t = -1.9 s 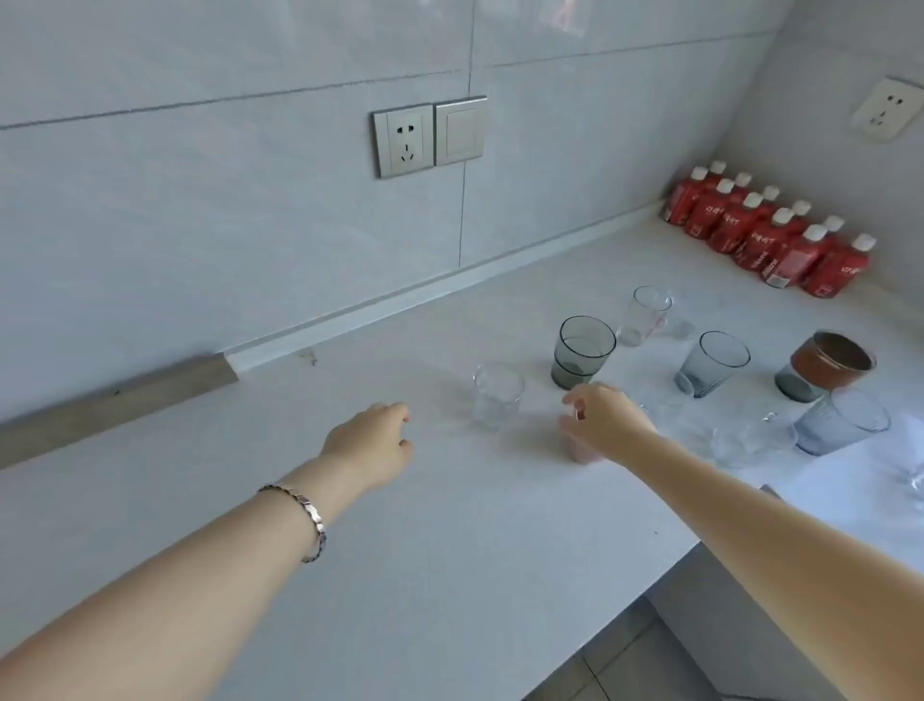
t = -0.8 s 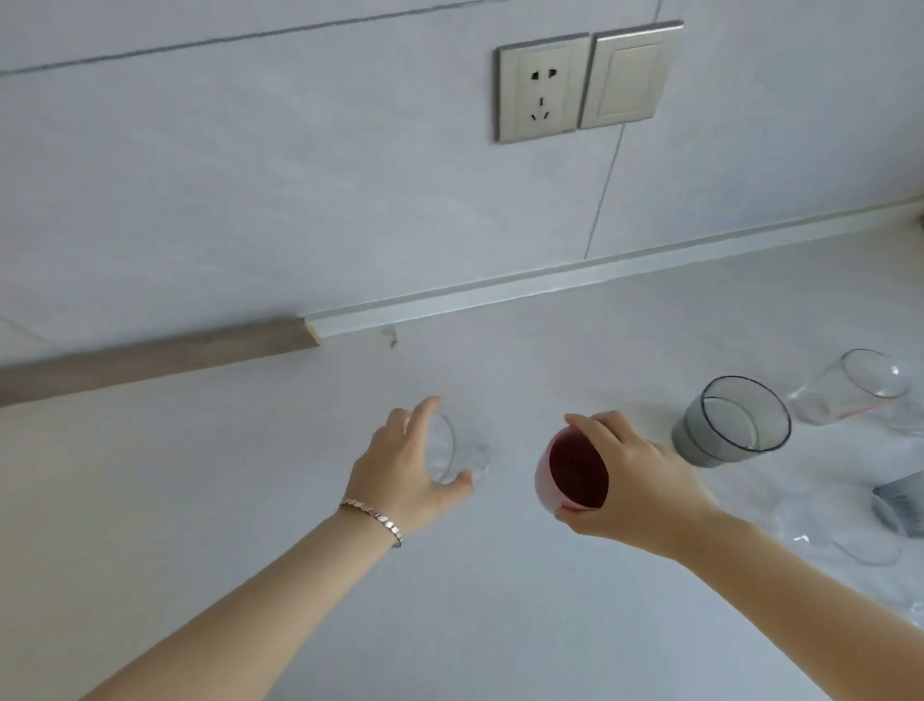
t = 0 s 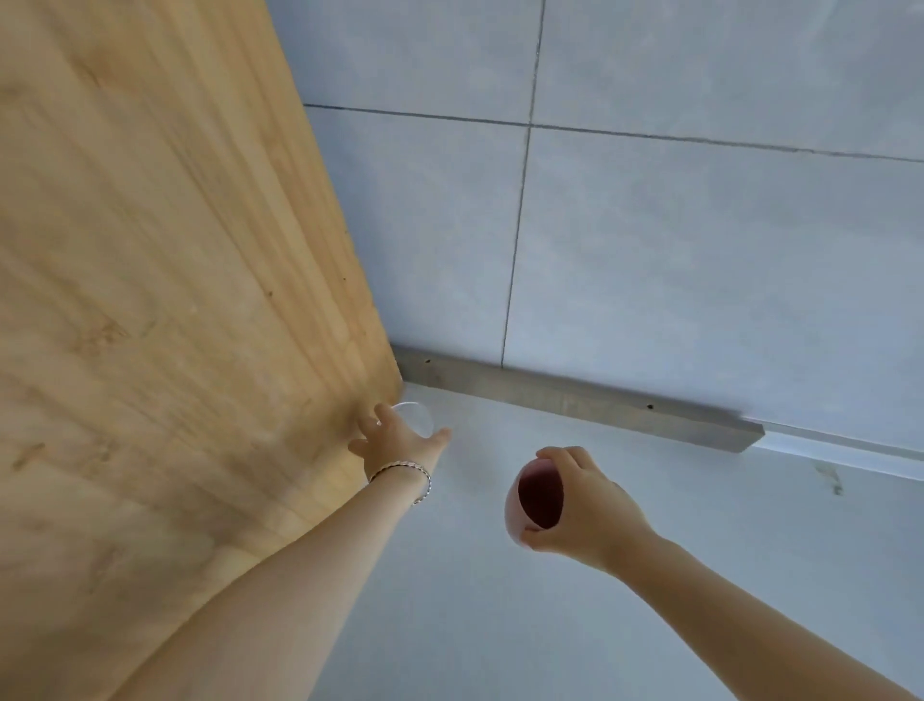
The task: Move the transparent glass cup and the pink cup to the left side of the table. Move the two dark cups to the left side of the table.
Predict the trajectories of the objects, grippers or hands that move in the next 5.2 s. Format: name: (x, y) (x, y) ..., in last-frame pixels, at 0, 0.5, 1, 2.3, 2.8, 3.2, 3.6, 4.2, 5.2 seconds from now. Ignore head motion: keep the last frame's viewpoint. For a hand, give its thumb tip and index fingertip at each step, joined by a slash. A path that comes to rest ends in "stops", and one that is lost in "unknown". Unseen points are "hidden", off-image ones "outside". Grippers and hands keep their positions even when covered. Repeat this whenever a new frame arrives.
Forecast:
clear glass cup: (410, 423) (421, 391) (417, 396) hidden hidden hidden hidden (414, 396) (414, 396)
pink mug: (534, 502) (471, 415) (470, 404) hidden hidden hidden (472, 411) stops
smoky dark glass tumbler: outside outside outside outside outside outside outside (452, 535) (549, 490)
clear glass mug: hidden hidden hidden hidden outside outside outside (576, 472) (526, 410)
left hand: (447, 432)/(393, 417) (450, 400)/(400, 391) (422, 421)/(405, 406) outside outside outside outside (496, 575)/(421, 492) (581, 546)/(534, 447)
right hand: (515, 527)/(532, 449) (457, 445)/(475, 379) (463, 432)/(489, 366) outside outside outside outside (561, 506)/(593, 436) (547, 567)/(546, 437)

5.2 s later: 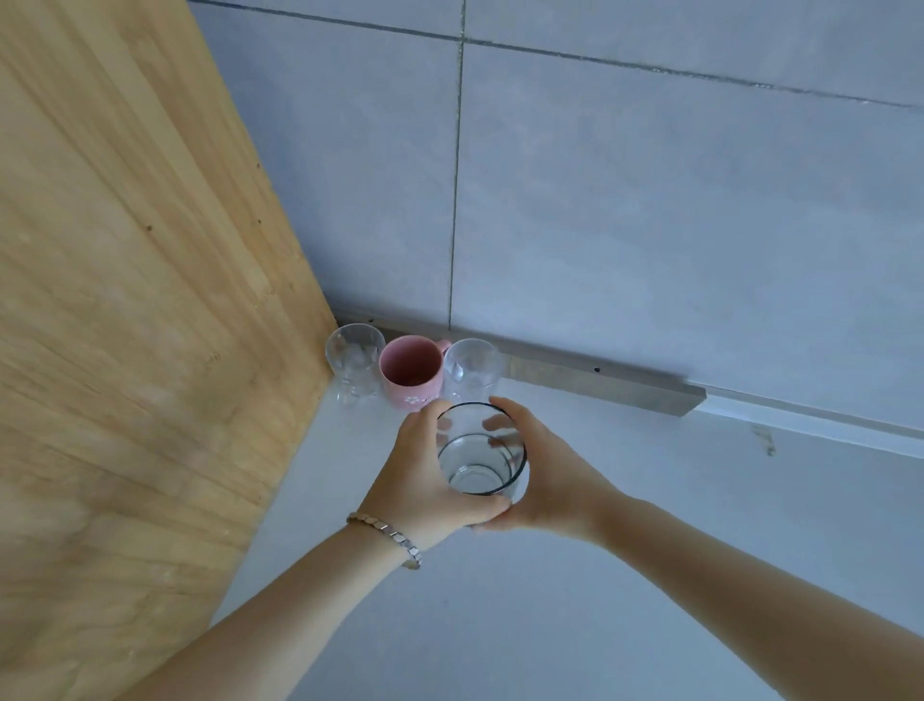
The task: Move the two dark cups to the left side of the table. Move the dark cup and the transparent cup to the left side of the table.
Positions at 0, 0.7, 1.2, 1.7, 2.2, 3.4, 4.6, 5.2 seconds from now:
smoky dark glass tumbler: (481, 452) (537, 389) (532, 382) stops
dark ribbed glass: outside outside outside outside outside outside (454, 482) (478, 485)
clear glass mug with handle: outside outside outside outside outside outside (576, 418) (586, 405)
left hand: (507, 508)/(467, 408) (430, 390)/(447, 336) (436, 394)/(431, 340) (664, 593)/(665, 606) outside outside (465, 515)/(451, 426) (495, 518)/(474, 425)
right hand: (472, 530)/(481, 397) (512, 411)/(565, 363) (539, 452)/(576, 393) (764, 646)/(753, 606) outside outside (575, 450)/(584, 383) (561, 483)/(566, 387)

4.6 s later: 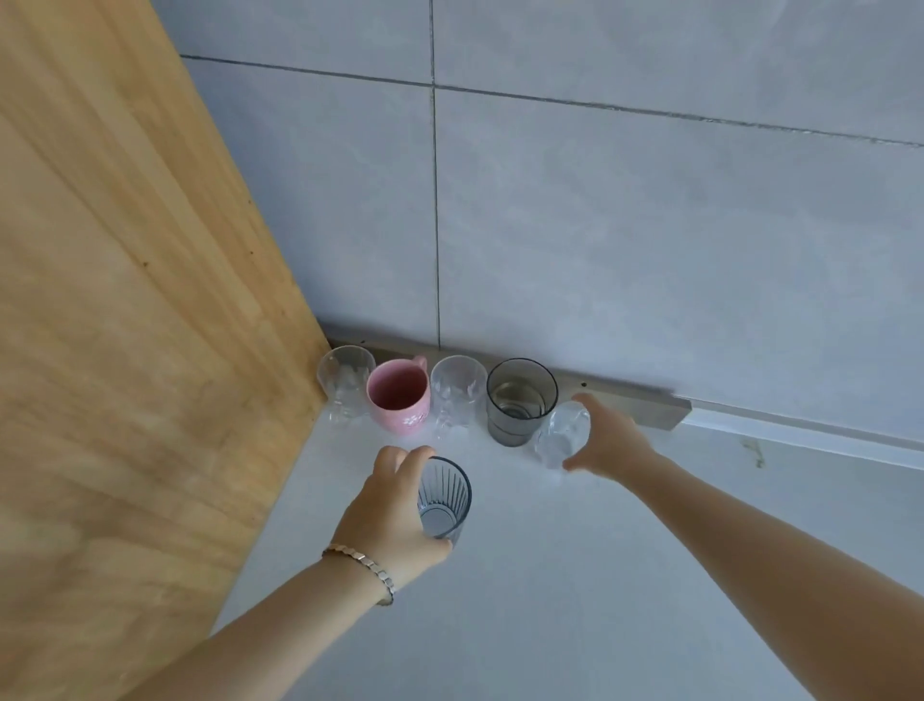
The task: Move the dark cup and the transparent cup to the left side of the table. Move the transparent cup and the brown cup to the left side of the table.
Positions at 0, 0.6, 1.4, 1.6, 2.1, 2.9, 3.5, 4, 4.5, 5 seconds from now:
dark ribbed glass: (442, 500) (463, 502) (320, 436) (322, 430) (304, 420) stops
clear glass with red print: outside outside outside outside outside outside outside outside outside (708, 700)
left hand: (451, 532)/(437, 445) (481, 535)/(460, 443) (335, 459)/(297, 420) (327, 451)/(295, 401) (407, 522)/(404, 481) outside outside outside outside outside/(685, 620)
right hand: (563, 466)/(571, 399) (547, 499)/(550, 404) (454, 544)/(441, 514) (462, 545)/(450, 518) (535, 580)/(525, 549) outside outside outside outside outside

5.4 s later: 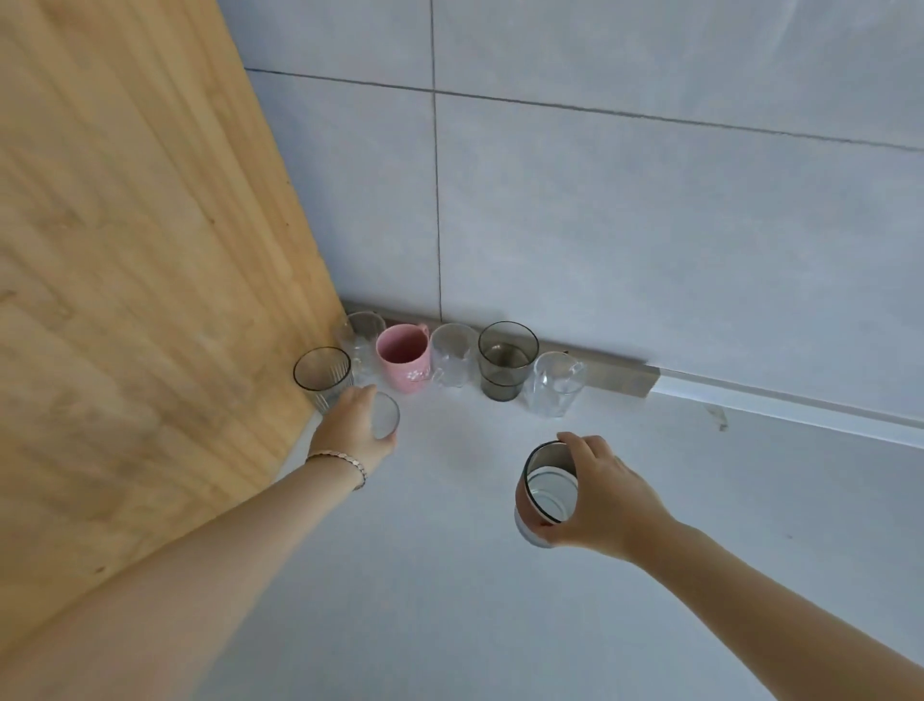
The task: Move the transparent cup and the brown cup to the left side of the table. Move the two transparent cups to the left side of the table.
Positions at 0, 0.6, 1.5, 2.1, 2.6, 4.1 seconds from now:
clear glass with red print: (380, 419) (386, 392) (379, 388) (360, 393) stops
glass with brown sleeve: (547, 493) (448, 415) (420, 395) stops
left hand: (399, 431)/(378, 394) (386, 413)/(368, 372) (385, 408)/(373, 359) (653, 575)/(641, 579) outside outside
right hand: (518, 515)/(552, 425) (433, 446)/(462, 375) (436, 435)/(460, 401) (777, 664)/(769, 621) outside outside

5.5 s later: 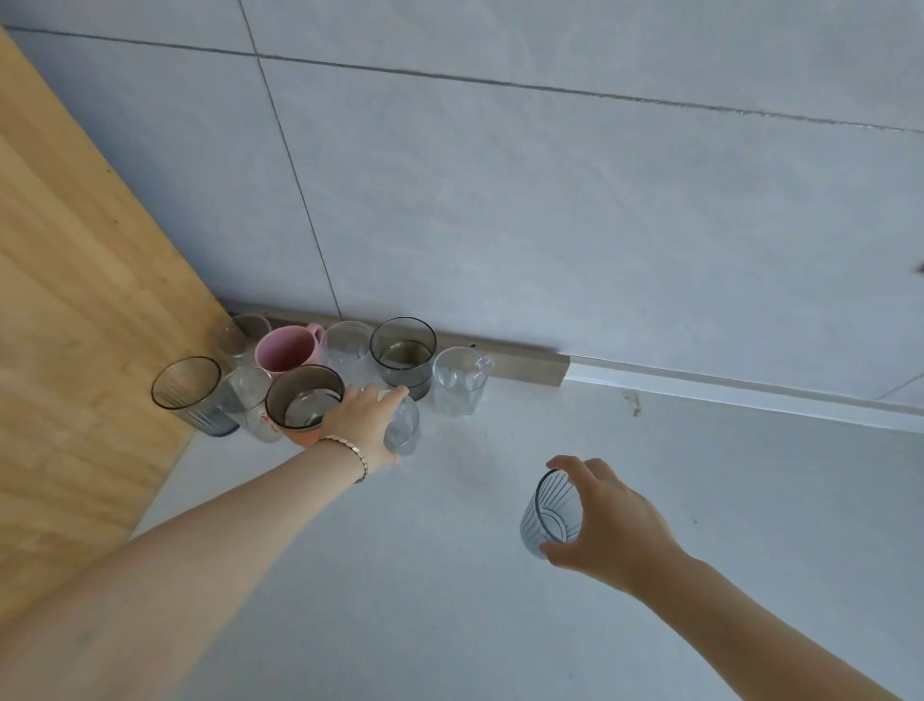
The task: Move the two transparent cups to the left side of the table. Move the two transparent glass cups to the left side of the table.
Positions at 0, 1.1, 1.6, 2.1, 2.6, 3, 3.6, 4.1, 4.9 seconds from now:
blue-gray ribbed glass: (553, 513) (446, 424) stops
faceted clear glass mug: outside outside outside outside outside hidden hidden outside (478, 612)
glass jar mug with black label: hidden hidden hidden hidden hidden hidden hidden outside (234, 617)
left hand: (399, 454)/(403, 384) (402, 471)/(389, 401) outside/(742, 662) outside outside unknown
right hand: (535, 534)/(541, 452) (468, 482)/(486, 430) outside outside unknown

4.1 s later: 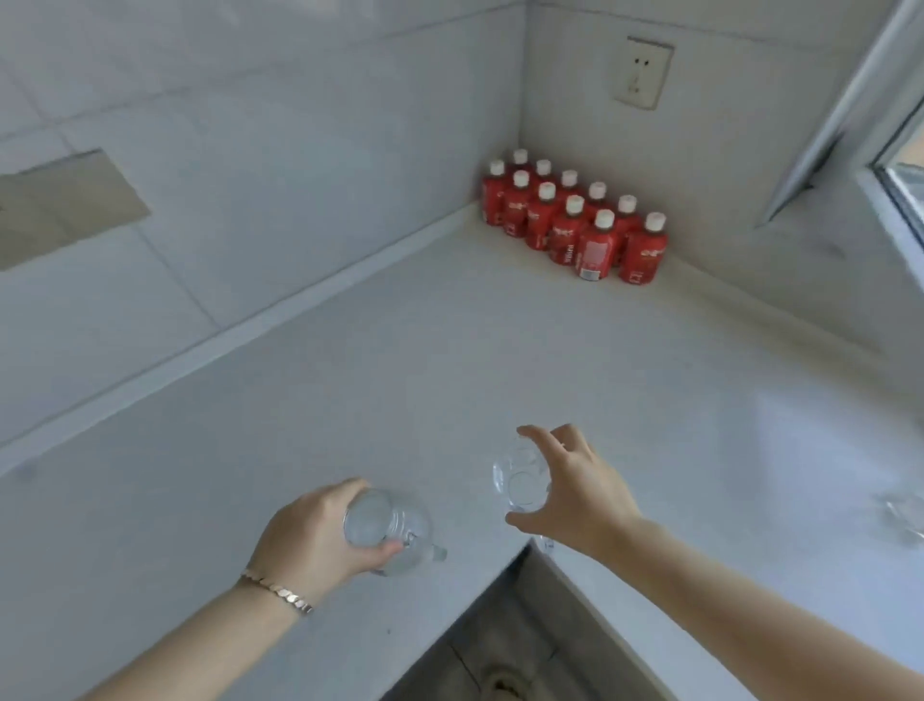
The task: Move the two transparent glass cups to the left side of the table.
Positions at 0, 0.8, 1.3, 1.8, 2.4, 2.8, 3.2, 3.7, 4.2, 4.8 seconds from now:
faceted clear glass mug: (523, 481) outside outside outside outside outside outside hidden hidden hidden
glass jar mug with black label: (388, 529) outside outside outside outside outside outside hidden hidden hidden
short clear glass mug: (907, 506) (907, 506) (907, 506) (907, 506) (907, 506) (907, 506) (907, 506) (907, 506) (907, 506) outside
left hand: (406, 547)/(380, 499) outside outside outside outside outside outside (217, 638)/(233, 640) (779, 650)/(765, 643) outside
right hand: (504, 510)/(512, 419) outside outside outside outside outside outside (397, 694)/(422, 668) outside outside

